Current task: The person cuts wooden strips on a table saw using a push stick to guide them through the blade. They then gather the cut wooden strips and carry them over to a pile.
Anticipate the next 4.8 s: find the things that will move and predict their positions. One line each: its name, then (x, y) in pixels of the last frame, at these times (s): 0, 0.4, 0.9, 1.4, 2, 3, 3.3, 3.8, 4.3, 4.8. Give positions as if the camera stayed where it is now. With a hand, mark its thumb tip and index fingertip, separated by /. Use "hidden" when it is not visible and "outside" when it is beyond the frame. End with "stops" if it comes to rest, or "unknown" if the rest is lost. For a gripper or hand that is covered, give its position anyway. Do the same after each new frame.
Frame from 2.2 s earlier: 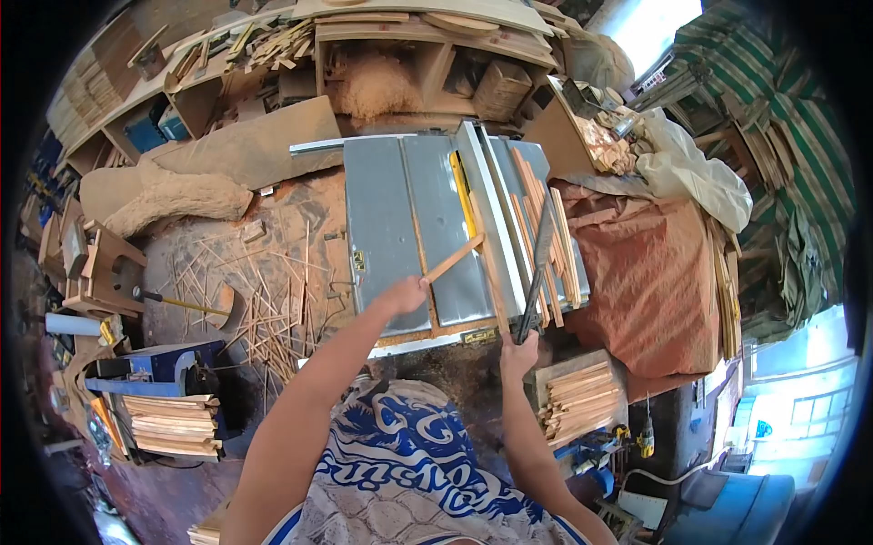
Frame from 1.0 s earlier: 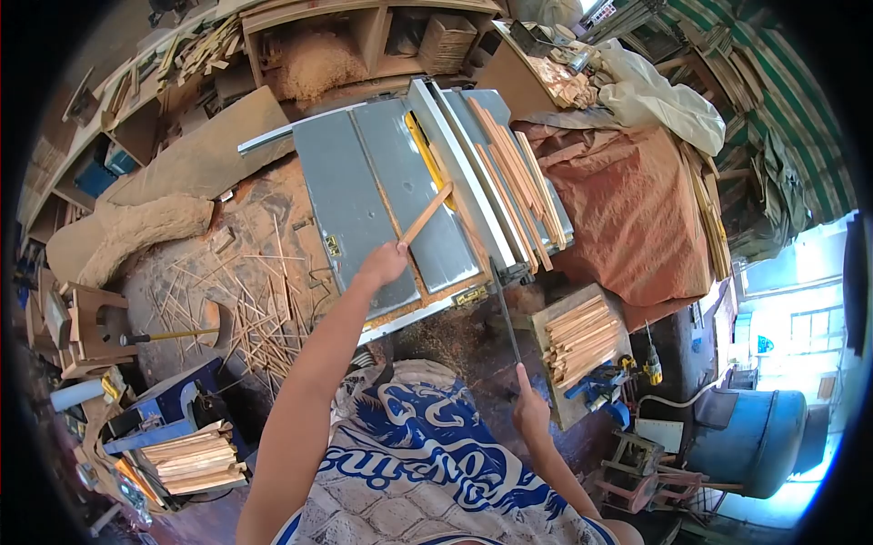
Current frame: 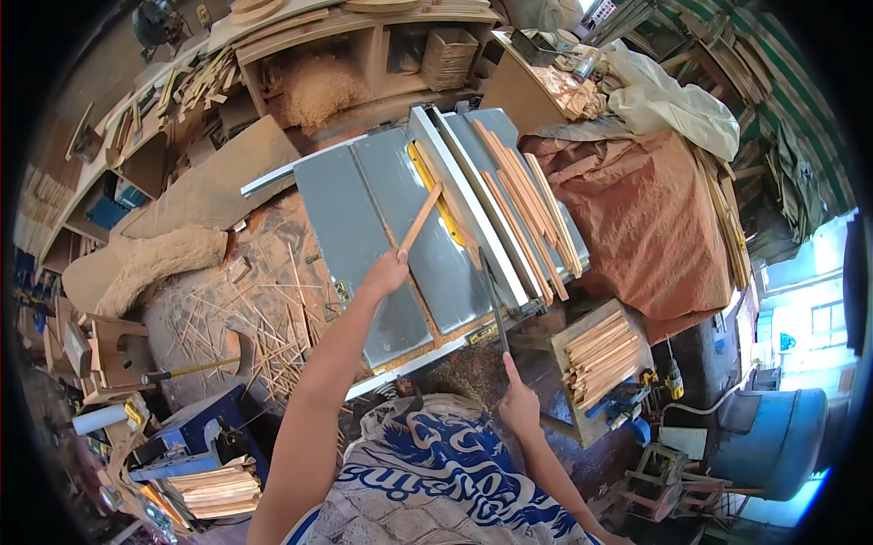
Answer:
wooden push stick: (417, 225) (417, 222) (417, 218) (416, 206) (395, 87) (168, 496) (196, 520) (214, 519) (139, 443) (493, 248)
black plastic push stick: (495, 308) (485, 286) (473, 257) (459, 216) (450, 165) (310, 346) (292, 392) (573, 214) (554, 234) (628, 289)
wooden strip: (454, 208) (440, 184) (430, 163) (422, 131) (394, 95) (187, 489) (215, 510) hidden hidden hidden
wooden strip: (520, 236) (520, 236) (520, 236) (520, 236) (520, 236) (520, 236) (520, 236) (520, 236) (520, 236) (533, 274)
left hand: (403, 246)/(400, 257) (404, 244)/(400, 253) (404, 239)/(400, 251) (402, 230)/(398, 242) (408, 100)/(393, 105) (183, 487)/(181, 487) (199, 513)/(205, 517) (221, 511)/(228, 510) (174, 439)/(168, 432) (504, 282)/(496, 265)
right hand: (511, 391)/(510, 349) (501, 369)/(500, 326) (484, 344)/(485, 298) (476, 298)/(474, 252) (472, 230)/(468, 190) (381, 387)/(346, 357) (362, 428)/(327, 404) (567, 286)/(572, 281) (553, 294)/(558, 286) (556, 347)/(572, 347)

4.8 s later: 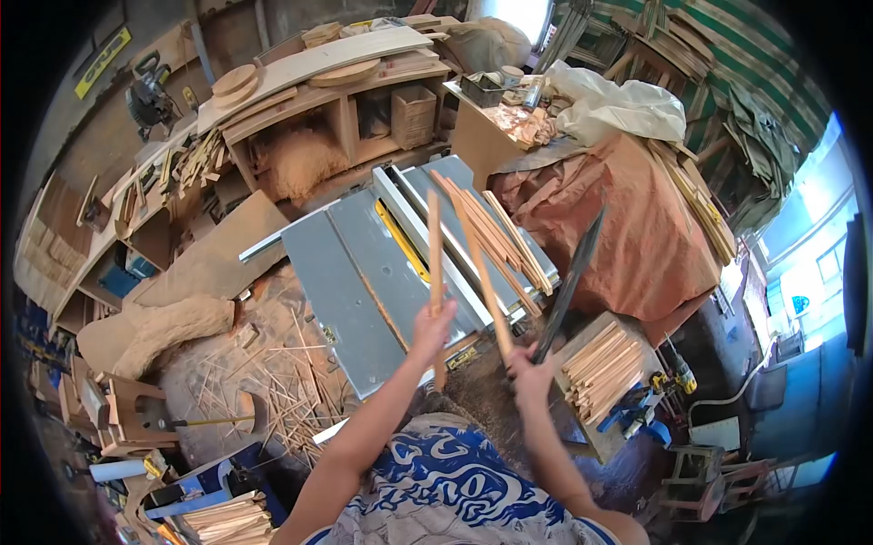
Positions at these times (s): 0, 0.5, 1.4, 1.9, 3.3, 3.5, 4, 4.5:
wooden push stick: (436, 272) (468, 354) (397, 372) (422, 356) (408, 325) (403, 318) stops
black plastic push stick: (570, 283) (594, 278) (540, 361) (525, 337) (472, 309) (477, 296) (512, 274) (499, 294)
wooden strip: (488, 293) (456, 393) (475, 362) (469, 337) (460, 314) (453, 303) (442, 288) (435, 285)
left hand: (449, 299)/(443, 287) (444, 409)/(454, 400) (374, 401)/(375, 394) (403, 382)/(401, 375) (393, 346)/(395, 350) (390, 340)/(391, 343) (391, 328)/(392, 334) (394, 335)/(395, 336)
right hand: (511, 351)/(527, 348) (556, 339)/(567, 325) (513, 418)/(523, 417) (500, 396)/(511, 394) (488, 362)/(495, 355) (482, 356)/(492, 346) (471, 337)/(503, 329) (490, 358)/(505, 342)

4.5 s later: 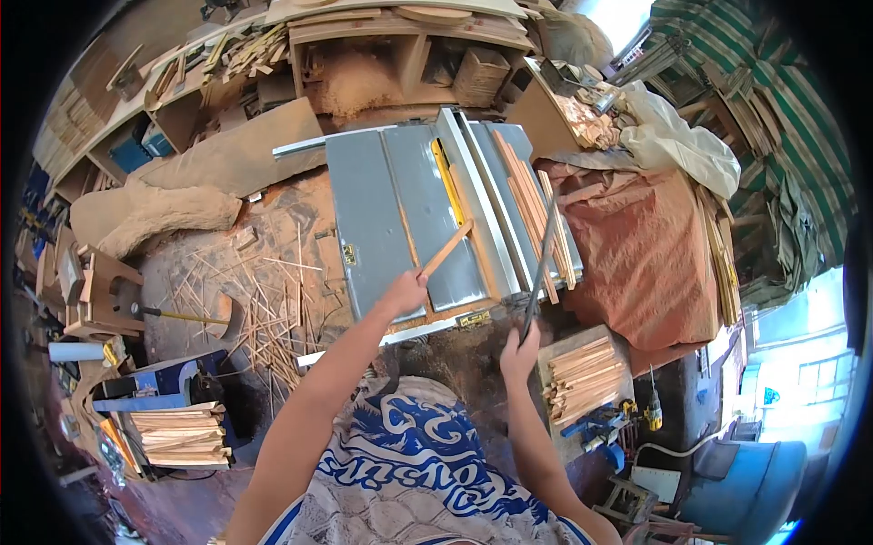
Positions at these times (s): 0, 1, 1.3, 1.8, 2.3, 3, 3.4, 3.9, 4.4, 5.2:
wooden push stick: (442, 253) (441, 251) (441, 251) (437, 239) (431, 205) (425, 167) (411, 138) (423, 93) (189, 149) (167, 465)
black plastic push stick: (542, 267) (502, 342) (503, 333) (499, 317) (486, 273) (476, 226) (470, 168) (469, 155) (379, 186) (306, 311)
wooden strip: (473, 238) (478, 244) (475, 236) (471, 228) (461, 188) (453, 142) (453, 105) (426, 109) (212, 149) (181, 453)
left hand: (425, 272)/(423, 275) (424, 271)/(421, 273) (423, 269)/(420, 272) (419, 258)/(416, 263) (413, 223)/(410, 229) (411, 182)/(410, 187) (412, 146)/(408, 154) (434, 104)/(418, 103) (206, 135)/(210, 140) (171, 456)/(177, 460)
right hand: (513, 326)/(532, 315) (510, 415)/(513, 385) (511, 405)/(513, 371) (507, 394)/(509, 355) (493, 355)/(498, 311) (480, 300)/(484, 256) (482, 234)/(482, 196) (484, 213)/(482, 177) (425, 246)/(407, 206) (365, 360)/(337, 327)

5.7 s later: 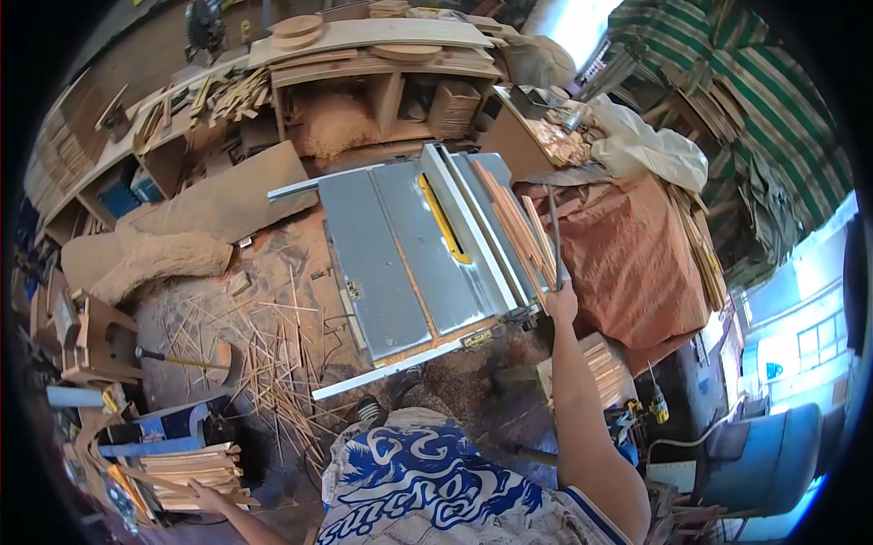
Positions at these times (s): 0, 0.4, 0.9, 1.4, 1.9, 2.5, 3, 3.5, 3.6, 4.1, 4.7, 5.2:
wooden push stick: (166, 484) (257, 349) (484, 255) (492, 339) (417, 292) (446, 325) (451, 325) (450, 327) (452, 323) (448, 301) (451, 309) (444, 292)
black plastic push stick: (555, 238) (544, 252) (547, 304) (603, 272) (646, 357) (544, 347) (530, 337) (527, 334) (528, 333) (527, 321) (514, 314) (498, 305)
wooden strip: (525, 262) (528, 261) (496, 281) (477, 353) (519, 332) (491, 332) (492, 326) (492, 323) (492, 321) (492, 314) (492, 312) (486, 296)
left hand: (186, 472)/(192, 481) (269, 352)/(271, 359) (503, 282)/(499, 274) (471, 369)/(473, 359) (393, 323)/(394, 333) (424, 346)/(419, 348) (429, 346)/(424, 349) (430, 345)/(426, 351) (432, 343)/(429, 347) (432, 318)/(426, 330) (434, 325)/(428, 338) (428, 306)/(421, 322)
right hand: (554, 289)/(560, 281) (549, 306)/(557, 297) (488, 362)/(505, 364) (572, 313)/(584, 308) (587, 364)/(601, 365) (519, 391)/(522, 393) (518, 385)/(522, 385) (519, 385)/(523, 385) (521, 383)/(525, 382) (522, 369)/(526, 370) (520, 364)/(524, 363) (513, 348)/(517, 345)

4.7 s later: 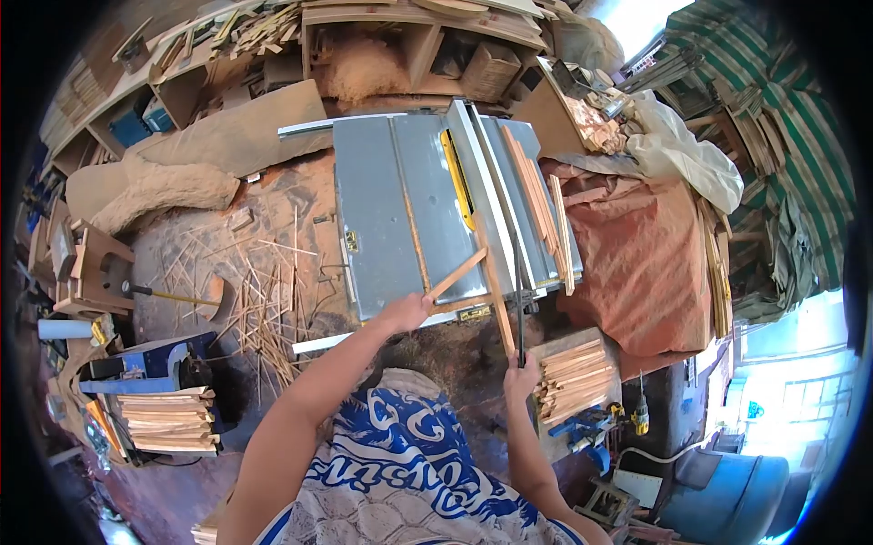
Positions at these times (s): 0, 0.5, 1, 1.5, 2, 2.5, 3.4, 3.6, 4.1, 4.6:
wooden push stick: (452, 279) (447, 260) (444, 244) (447, 243) (446, 243) (447, 242) (443, 205) (440, 190) (432, 168) (423, 121)
black plastic push stick: (518, 297) (503, 283) (486, 274) (548, 252) (542, 264) (506, 330) (495, 281) (492, 258) (485, 217) (481, 160)
wooden strip: (495, 289) (491, 270) (486, 254) (484, 239) (481, 231) (482, 234) (476, 189) (472, 164) (468, 134) (471, 92)
left hand: (431, 294)/(422, 306) (427, 272)/(417, 288) (426, 256)/(416, 271) (427, 259)/(421, 275) (429, 259)/(419, 271) (429, 258)/(420, 271) (428, 220)/(419, 236) (426, 203)/(417, 220) (426, 176)/(417, 192) (431, 128)/(422, 139)
right hand: (514, 351)/(519, 350) (510, 333)/(515, 330) (506, 319)/(511, 315) (502, 295)/(528, 300) (514, 323)/(529, 310) (512, 403)/(516, 370) (496, 360)/(505, 317) (495, 340)/(501, 296) (483, 298)/(493, 253) (484, 231)/(492, 190)

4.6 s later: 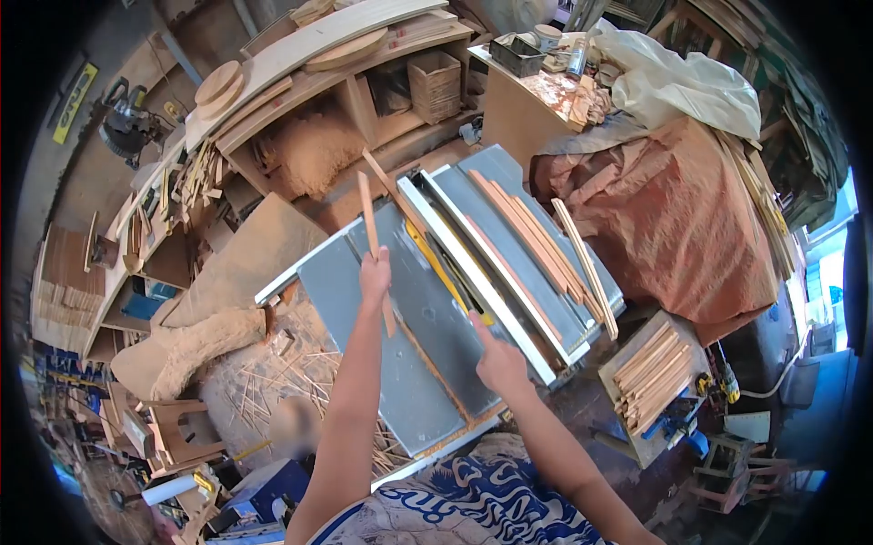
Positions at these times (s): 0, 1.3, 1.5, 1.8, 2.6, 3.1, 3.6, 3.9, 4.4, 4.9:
wooden push stick: (372, 238) outside outside outside outside outside (372, 413) (542, 330) (413, 393) (496, 441)
black plastic push stick: (449, 272) (303, 405) (312, 500) (316, 527) (412, 453) (604, 318) (638, 283) (638, 337) (595, 302) (638, 324)
wooden strip: (394, 193) outside outside outside hidden hidden hidden hidden hidden hidden
pale wooden strip: (588, 267) (588, 267) (588, 267) (588, 267) (588, 267) (588, 267) (597, 271) (550, 356) (424, 371) (483, 438)
left hand: (383, 244)/(383, 256) outside outside outside outside outside (405, 438)/(404, 443) (558, 363)/(553, 352) (446, 418)/(447, 408) (488, 495)/(492, 484)
right hand: (486, 355)/(476, 308) (357, 436)/(320, 410) (371, 518)/(339, 504) (370, 537)/(337, 530) (466, 493)/(450, 476) (603, 386)/(612, 372) (628, 338)/(637, 328) (586, 418)/(598, 412) (621, 331)/(616, 308) (601, 423)/(612, 387)

